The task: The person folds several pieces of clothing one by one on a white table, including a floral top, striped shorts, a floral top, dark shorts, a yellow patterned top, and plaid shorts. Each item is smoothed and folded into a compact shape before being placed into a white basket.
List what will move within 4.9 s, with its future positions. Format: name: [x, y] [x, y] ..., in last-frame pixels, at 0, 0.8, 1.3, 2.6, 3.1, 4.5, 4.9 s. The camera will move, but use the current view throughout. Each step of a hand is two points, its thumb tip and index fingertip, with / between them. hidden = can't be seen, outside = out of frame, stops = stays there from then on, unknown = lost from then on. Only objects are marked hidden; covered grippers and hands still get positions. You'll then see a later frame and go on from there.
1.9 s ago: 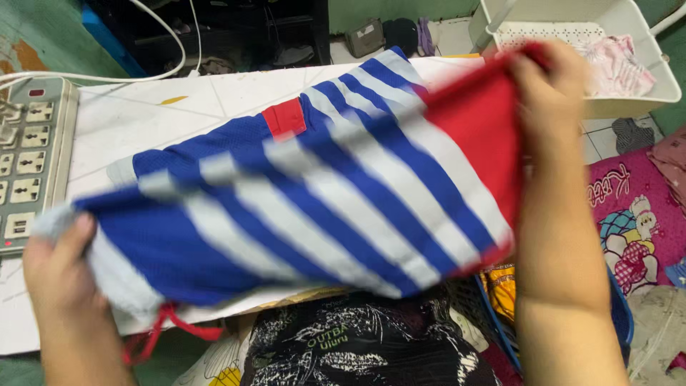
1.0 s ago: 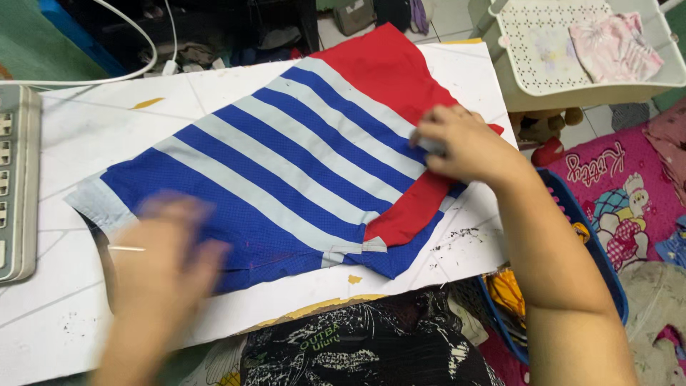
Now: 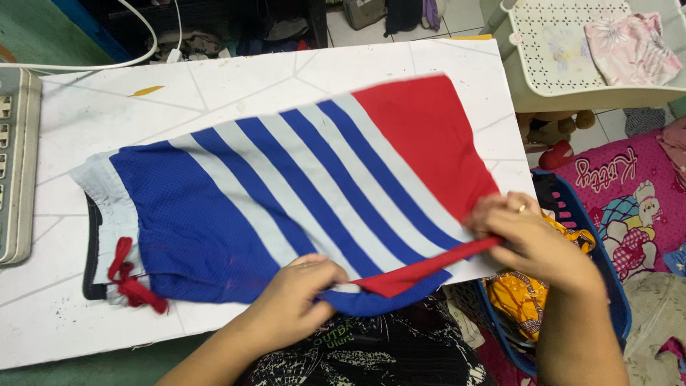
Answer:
blue, grey and red striped shorts: [300, 198] [282, 210] [292, 212] [403, 190] [415, 201] [467, 137] [468, 120]
left hand: [328, 302]/[343, 287] [155, 255]/[87, 238] [144, 256]/[101, 200] [360, 157]/[361, 118] [381, 157]/[369, 128] [575, 163]/[581, 131] [576, 159]/[581, 132]
right hand: [496, 251]/[477, 238] [326, 258]/[304, 209] [327, 250]/[313, 196] [475, 217]/[479, 200] [480, 221]/[488, 194] [600, 87]/[602, 71] [592, 87]/[591, 86]

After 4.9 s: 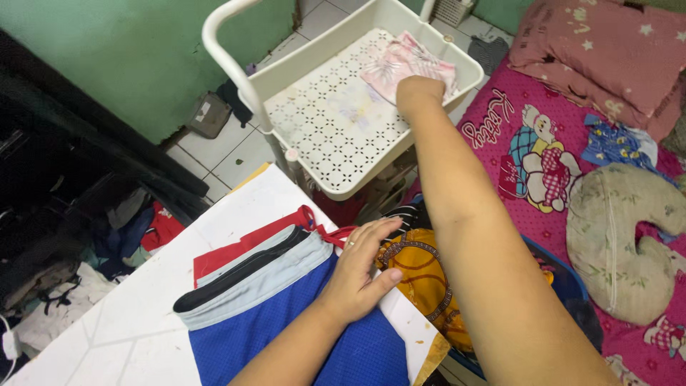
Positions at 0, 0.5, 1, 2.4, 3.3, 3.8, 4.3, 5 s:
blue, grey and red striped shorts: [273, 316] [287, 332] [328, 325] [353, 223] [384, 47] [372, 131] stops
small pink floral garment: [407, 64] [364, 117] [315, 250] [399, 298] [396, 78] [383, 124] stops
yellow patterned top: [418, 273] [418, 273] [418, 273] [418, 273] [418, 273] [418, 273] [418, 273] [490, 312]
left hand: [400, 272]/[395, 223] [414, 270]/[416, 244] [261, 331]/[316, 319] [367, 299]/[308, 215] [423, 156]/[400, 135] [425, 165]/[421, 135] [481, 310]/[485, 273] [469, 306]/[465, 278]
right hand: [411, 101]/[410, 97] [418, 82]/[415, 75] [390, 294]/[376, 287] [451, 271]/[447, 202] [407, 109]/[405, 81] [427, 172]/[432, 160] [483, 280]/[486, 272] [491, 309]/[504, 295]

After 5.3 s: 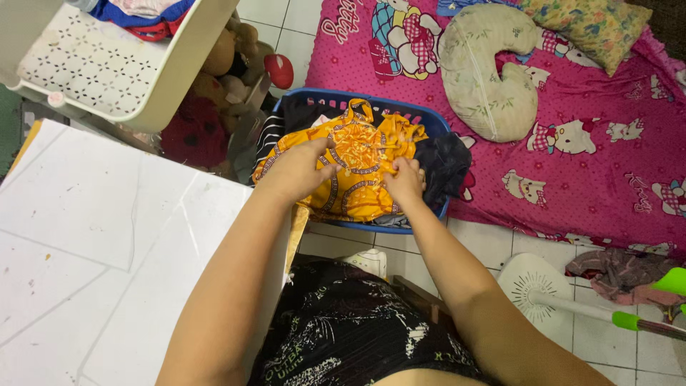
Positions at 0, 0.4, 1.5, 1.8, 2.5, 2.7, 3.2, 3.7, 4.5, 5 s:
cream and pink floral shorts: hidden hidden [374, 101] [348, 147] [199, 238] [44, 354] outside outside outside outside
yellow patterned top: [354, 163] [344, 180] [319, 197] [332, 294] stops
dark navy patterned shorts: [446, 163] [446, 163] [428, 99] [390, 143] [281, 281] stops
left hand: [338, 168]/[330, 144] [338, 169]/[331, 147] [350, 171]/[332, 118] [368, 171]/[346, 123] [169, 286]/[155, 256] outside outside outside outside outside
right hand: [386, 176]/[395, 170] [351, 169]/[352, 163] [453, 89]/[479, 78] [391, 112]/[406, 95] [232, 255]/[209, 210] [127, 286]/[146, 279] outside outside [80, 349]/[63, 346] [41, 245]/[38, 238]

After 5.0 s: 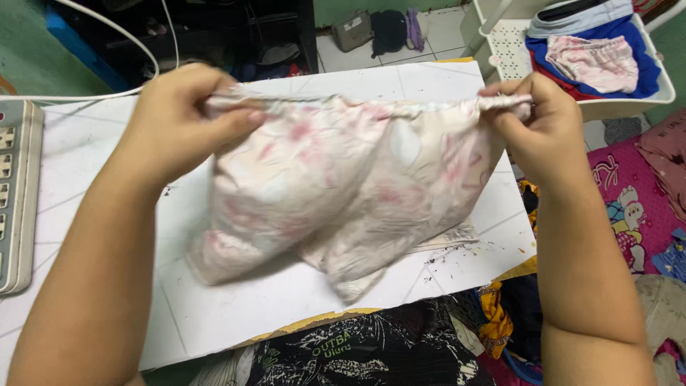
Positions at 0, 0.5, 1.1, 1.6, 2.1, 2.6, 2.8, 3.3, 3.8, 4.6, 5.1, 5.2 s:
cream and pink floral shorts: [348, 188] [553, 101] [361, 173] [329, 183] [318, 198] [303, 181] [303, 181] [367, 178] [375, 184] [383, 201] [383, 227] [382, 229]
left hand: [254, 117]/[235, 113] outside [282, 260]/[300, 210] [269, 299]/[276, 274] [220, 235]/[227, 215] [242, 199]/[195, 162] [237, 213]/[209, 171] [343, 147]/[317, 109] [371, 221]/[355, 177] [383, 241]/[360, 219] [397, 326]/[377, 293] [396, 329]/[378, 295]
right hand: [497, 114]/[515, 113] [551, 177]/[558, 160] [327, 293]/[315, 283] [409, 275]/[394, 260] [399, 141]/[406, 112] [355, 155]/[355, 130] [349, 188]/[340, 151] [418, 193]/[420, 168] [425, 242]/[423, 212] [422, 218]/[428, 197] [444, 179]/[451, 153] [432, 174]/[443, 145]

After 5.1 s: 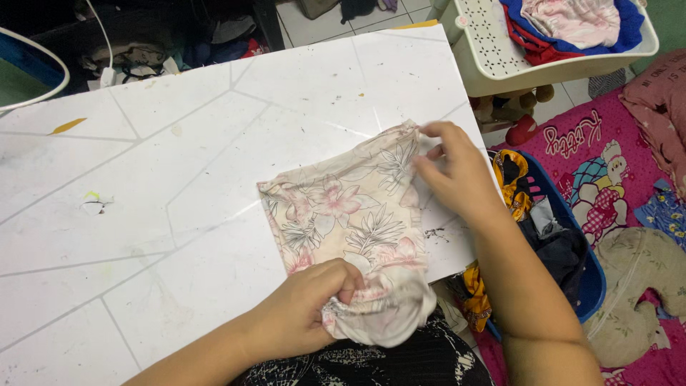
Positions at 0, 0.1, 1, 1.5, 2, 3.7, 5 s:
cream and pink floral shorts: [348, 225] [348, 227] [334, 201] [342, 191] [335, 188] [567, 1] [540, 19]
yellow patterned top: [512, 184] [512, 184] [512, 184] [512, 184] [512, 184] [512, 184] [514, 205]
left hand: [366, 332]/[343, 299] [365, 335]/[345, 301] [301, 172]/[286, 169] [335, 235]/[339, 184] [342, 233]/[320, 160] [550, 180]/[553, 147] [525, 211]/[528, 191]
right hand: [413, 167]/[419, 138] [401, 161]/[410, 130] [376, 193]/[370, 146] [371, 161]/[362, 149] [344, 203]/[340, 149] outside [490, 268]/[512, 231]

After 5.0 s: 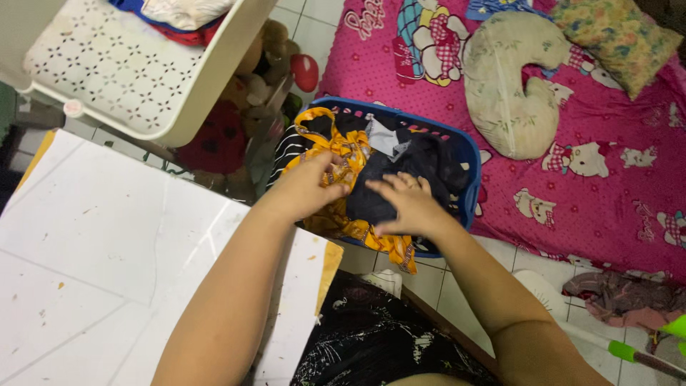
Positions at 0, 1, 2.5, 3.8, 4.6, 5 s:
yellow patterned top: [338, 188] [296, 246] [296, 246] [296, 246] hidden hidden
dark navy patterned shorts: [407, 177] [453, 180] outside outside outside outside
left hand: [346, 191]/[337, 163] [325, 262]/[262, 190] outside outside outside outside
right hand: [382, 232]/[371, 185] [506, 175]/[470, 118] outside outside outside outside

